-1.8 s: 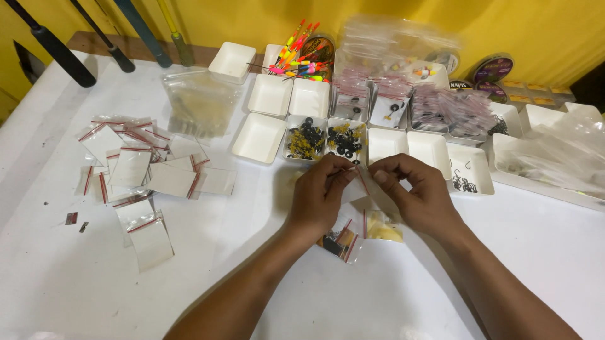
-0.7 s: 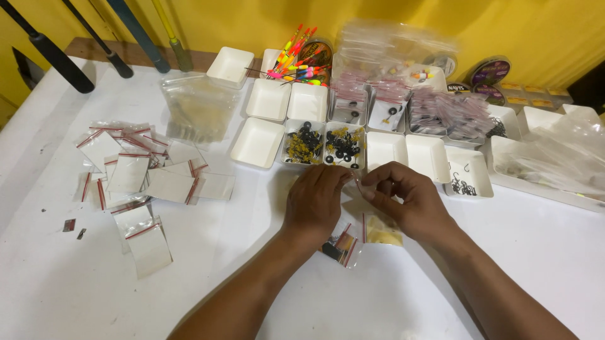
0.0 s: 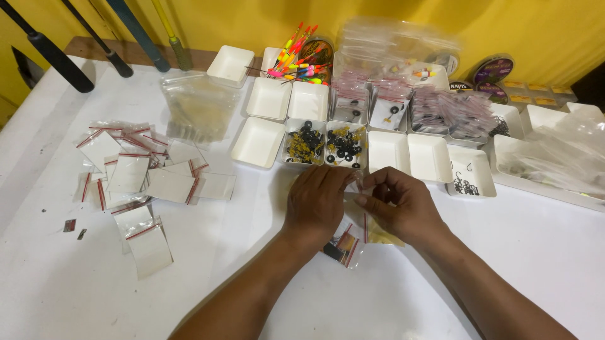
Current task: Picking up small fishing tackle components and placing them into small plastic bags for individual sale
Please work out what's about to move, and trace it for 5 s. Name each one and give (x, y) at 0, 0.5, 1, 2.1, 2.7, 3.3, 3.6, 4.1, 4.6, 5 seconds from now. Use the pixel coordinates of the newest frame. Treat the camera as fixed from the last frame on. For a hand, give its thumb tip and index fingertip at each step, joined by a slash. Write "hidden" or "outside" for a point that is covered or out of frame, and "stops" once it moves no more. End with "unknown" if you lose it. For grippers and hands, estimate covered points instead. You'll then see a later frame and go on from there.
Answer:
small zip bag with white card: (353, 192) (353, 202) hidden (323, 162) (332, 167) (337, 172) (340, 171) (344, 173) (346, 178) (352, 177)
black and yellow tackle piece: hidden hidden hidden hidden (356, 150) (372, 159) (369, 165) (365, 168) (353, 164) hidden
left hand: (346, 177)/(349, 178) (350, 182)/(354, 178) (358, 204)/(365, 179) (335, 166)/(322, 142) (344, 175)/(335, 149) (351, 180)/(343, 152) (353, 178)/(346, 150) (352, 181)/(347, 154) (352, 182)/(348, 157) (353, 183)/(351, 162)
right hand: (362, 203)/(364, 190) (353, 202)/(353, 199) (357, 196)/(368, 218) (350, 159)/(356, 155) (371, 149)/(376, 144) (389, 157)/(384, 147) (386, 166)/(386, 139) (381, 168)/(382, 142) (363, 178)/(359, 157) (361, 181)/(356, 155)

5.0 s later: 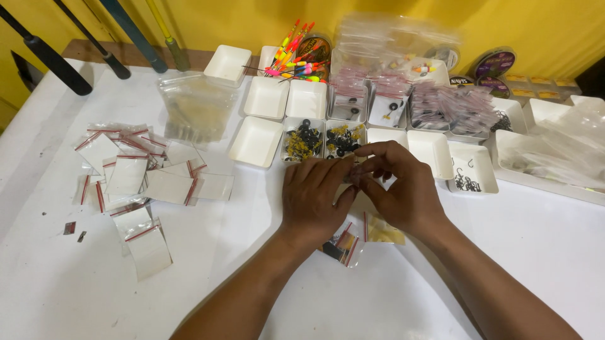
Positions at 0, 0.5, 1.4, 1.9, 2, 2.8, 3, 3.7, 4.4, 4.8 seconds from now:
small zip bag with white card: (352, 176) (347, 176) (357, 165) (400, 103) (396, 104) (385, 107) stops
small zip bag with yellow card: (383, 229) (383, 229) (383, 229) (383, 229) (383, 229) (383, 229) (383, 229) (379, 218) (383, 185) (378, 177)
left hand: (353, 182)/(351, 161) (353, 181)/(349, 155) (351, 179)/(348, 151) (346, 170)/(341, 152) (347, 170)/(340, 149) (347, 170)/(341, 148) (347, 168)/(340, 148) (334, 160)/(329, 147) (365, 191)/(378, 177) (360, 182)/(371, 164)
right hand: (361, 180)/(356, 153) (355, 183)/(356, 173) (375, 161)/(376, 155) (415, 88)/(417, 86) (413, 94)/(411, 89) (399, 103)/(399, 83) (393, 131)/(392, 112) (380, 231)/(376, 201) (380, 190)/(376, 177) (386, 180)/(379, 186)

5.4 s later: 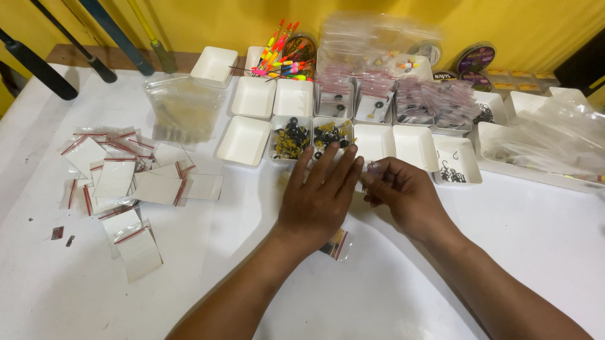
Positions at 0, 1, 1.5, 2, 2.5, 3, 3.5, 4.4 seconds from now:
small zip bag with yellow card: (369, 175) (358, 194) (354, 186) (358, 189) (360, 188) (371, 189) (365, 197) (311, 159)
left hand: (351, 183)/(362, 164) (363, 204)/(366, 176) (357, 192)/(360, 171) (357, 193)/(364, 176) (357, 190)/(363, 172) (365, 193)/(373, 181) (365, 203)/(370, 180) (318, 163)/(309, 146)
right hand: (365, 180)/(364, 178) (362, 184)/(375, 193) (369, 180)/(367, 183) (373, 194)/(370, 175) (375, 188)/(373, 172) (370, 195)/(368, 177) (368, 197)/(364, 177) (361, 145)/(356, 130)

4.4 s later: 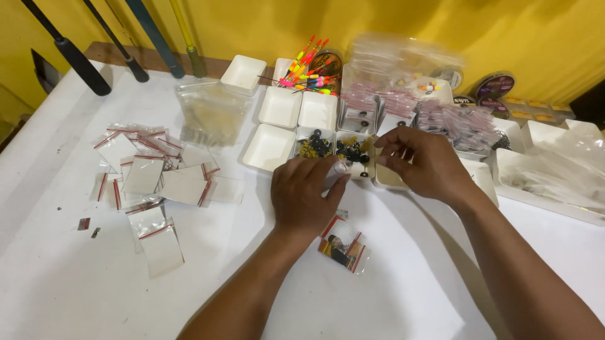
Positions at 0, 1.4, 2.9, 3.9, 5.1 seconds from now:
left hand: (342, 177)/(335, 160) (334, 168)/(324, 154) (335, 168)/(326, 153) stops
right hand: (385, 163)/(381, 148) (345, 170)/(342, 167) (367, 145)/(369, 138) (357, 141)/(353, 129) (371, 154)/(371, 149)

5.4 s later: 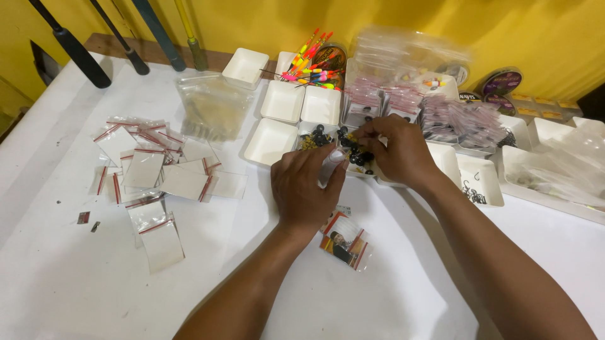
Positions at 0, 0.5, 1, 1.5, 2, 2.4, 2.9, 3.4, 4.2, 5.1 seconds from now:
small zip bag with yellow card: (332, 164) (333, 164) (333, 165) (336, 166) (336, 165) (335, 165) (339, 166) (357, 182) (350, 184) (356, 187)
black and yellow tackle piece: hidden hidden hidden hidden hidden hidden (363, 154) (368, 158) (376, 161) (374, 160)
left hand: (342, 163)/(333, 147) (341, 164)/(334, 148) (343, 165)/(335, 148) (344, 166)/(338, 150) (343, 167)/(337, 148) (345, 167)/(337, 149) (348, 167)/(342, 150) (370, 184)/(369, 162) (369, 182)/(366, 157) (372, 189)/(374, 159)
right hand: (364, 141)/(361, 137) (362, 166)/(368, 154) (371, 156)/(374, 151) (387, 147)/(382, 140) (378, 145)/(376, 136) (367, 160)/(366, 152) (372, 152)/(372, 146) (378, 162)/(375, 153) (384, 160)/(382, 146) (376, 165)/(376, 155)

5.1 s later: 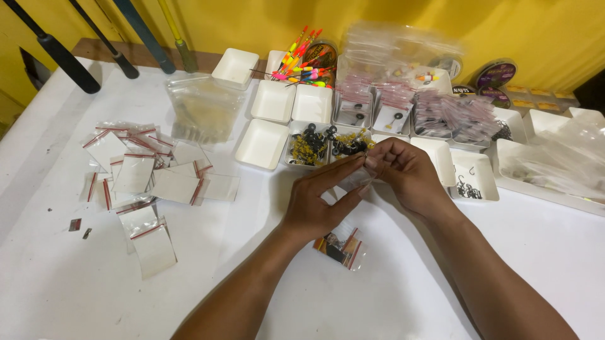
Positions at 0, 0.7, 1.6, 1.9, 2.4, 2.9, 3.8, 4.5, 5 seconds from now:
black and yellow tackle piece: (366, 158) (370, 154) (385, 141) (383, 145) (381, 148) (395, 151) hidden (364, 173) (354, 181)
left hand: (362, 188)/(363, 157) (360, 187)/(358, 152) (360, 184)/(354, 150) (362, 185)/(356, 146) (357, 185)/(354, 150) (359, 189)/(358, 157) (362, 190)/(367, 168) (361, 187)/(363, 164) (356, 186)/(359, 163)
right hand: (368, 162)/(368, 153) (367, 168)/(364, 164) (391, 143)/(393, 142) (385, 156)/(393, 153) (384, 159)/(392, 157) (406, 161)/(406, 150) (387, 184)/(386, 158) (368, 182)/(377, 155) (356, 191)/(363, 159)

